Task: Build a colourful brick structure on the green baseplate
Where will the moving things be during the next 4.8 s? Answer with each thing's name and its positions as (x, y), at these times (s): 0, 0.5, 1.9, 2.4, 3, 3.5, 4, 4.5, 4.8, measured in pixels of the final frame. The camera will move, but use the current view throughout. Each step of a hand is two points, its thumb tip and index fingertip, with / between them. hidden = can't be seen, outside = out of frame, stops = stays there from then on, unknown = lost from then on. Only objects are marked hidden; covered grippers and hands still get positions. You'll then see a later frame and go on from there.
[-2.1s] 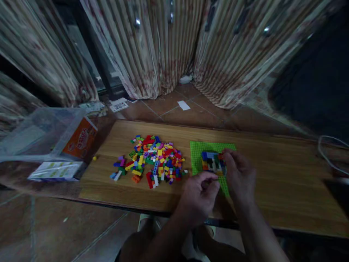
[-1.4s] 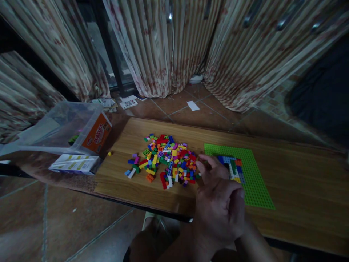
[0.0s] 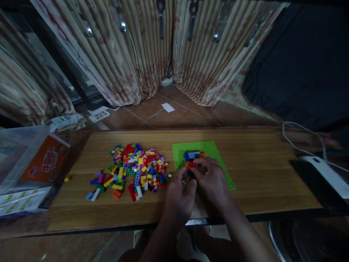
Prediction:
left hand: (194, 180)/(188, 170) (194, 183)/(191, 165) (200, 181)/(192, 166) (202, 178)/(192, 167) (203, 180)/(192, 166) (201, 181)/(192, 166) (202, 181)/(194, 164) (201, 183)/(193, 167) (208, 189)/(208, 180)
right hand: (194, 167)/(193, 165) (193, 169)/(196, 169) (197, 168)/(194, 163) (196, 167)/(193, 165) (195, 168)/(196, 169) (198, 164)/(199, 168) (195, 164)/(198, 168) (195, 163)/(198, 168) (194, 165)/(199, 171)

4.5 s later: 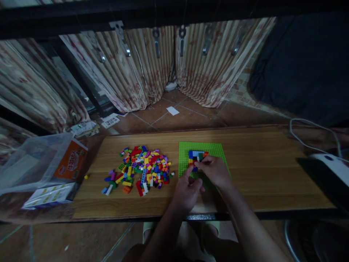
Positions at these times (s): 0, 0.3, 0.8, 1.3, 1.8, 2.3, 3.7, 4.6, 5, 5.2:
left hand: (201, 180)/(194, 166) (206, 184)/(207, 178) (202, 186)/(206, 187) (194, 193)/(201, 194) (180, 192)/(183, 197) (160, 188)/(167, 190) (128, 187)/(134, 186) (187, 178)/(186, 164) stops
right hand: (195, 162)/(199, 167) (194, 163)/(200, 169) (188, 163)/(192, 167) (159, 183)/(158, 178) (140, 190)/(138, 185) (126, 199)/(125, 193) (132, 180)/(126, 177) (190, 166)/(185, 159) (196, 164)/(194, 155) (199, 162)/(198, 155)

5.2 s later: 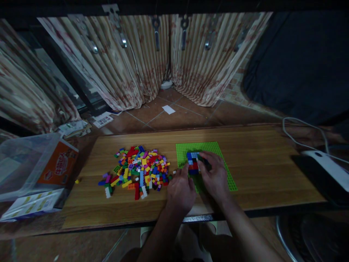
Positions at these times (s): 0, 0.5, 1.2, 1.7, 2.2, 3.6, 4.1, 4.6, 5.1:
left hand: (189, 179)/(188, 164) (190, 180)/(189, 166) (190, 180)/(189, 166) (191, 180)/(189, 165) (191, 180)/(189, 165) (171, 186)/(180, 179) (153, 183)/(162, 175) (154, 184)/(163, 175) (155, 182)/(163, 172)
right hand: (200, 162)/(199, 155) (192, 167)/(191, 162) (192, 165)/(191, 161) (194, 162)/(197, 155) (193, 160)/(199, 152) unknown

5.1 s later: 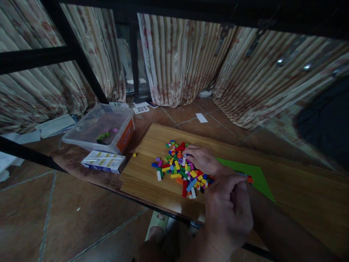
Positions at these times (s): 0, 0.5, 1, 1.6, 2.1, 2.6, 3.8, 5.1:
long light blue brick: hidden (220, 160) (282, 189) (257, 188) (255, 190) (249, 190) (255, 185) hidden
left hand: (243, 185)/(253, 179) (230, 180)/(233, 173) (236, 186)/(232, 179) (237, 181)/(235, 173) (239, 181)/(237, 174) (238, 183)/(237, 175) (244, 186)/(244, 176) (245, 199)/(260, 186)
right hand: (187, 157)/(183, 159) (230, 158)/(226, 152) (288, 192)/(281, 189) (263, 190)/(256, 185) (259, 195)/(254, 193) (246, 197)/(245, 187) (257, 191)/(252, 183) (255, 191)/(249, 188)

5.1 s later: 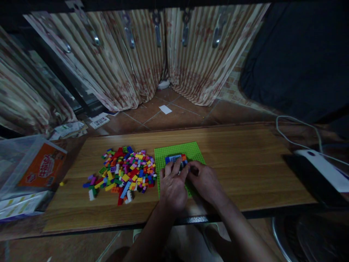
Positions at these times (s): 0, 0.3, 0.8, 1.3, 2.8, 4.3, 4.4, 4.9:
left hand: (180, 183)/(191, 165) (178, 183)/(190, 165) (143, 171)/(143, 151) (91, 173)/(87, 165) (177, 187)/(180, 183) stops
right hand: (188, 172)/(186, 170) (187, 172)/(186, 170) (189, 163)/(187, 160) (148, 184)/(142, 177) (184, 167)/(185, 164) (185, 169)/(180, 163) (185, 169)/(180, 163) (182, 169)/(180, 162)

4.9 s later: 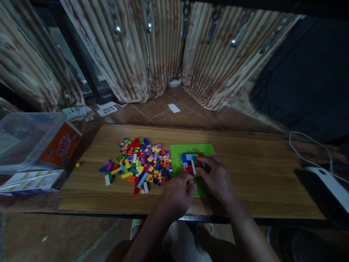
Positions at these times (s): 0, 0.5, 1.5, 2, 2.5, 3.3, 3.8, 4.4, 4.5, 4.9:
small yellow brick: hidden hidden hidden hidden hidden hidden hidden (192, 159) (204, 157) (199, 165)
left hand: (195, 184)/(196, 181) (195, 184)/(196, 181) (218, 201)/(221, 205) unknown
right hand: (199, 167)/(197, 160) (201, 161)/(203, 159) (207, 156)/(206, 158) (164, 180)/(161, 179) (165, 181)/(167, 178) (165, 177)/(162, 173) (157, 174)/(156, 174) (192, 162)/(193, 157) (202, 160)/(202, 155) (201, 165)/(199, 165)

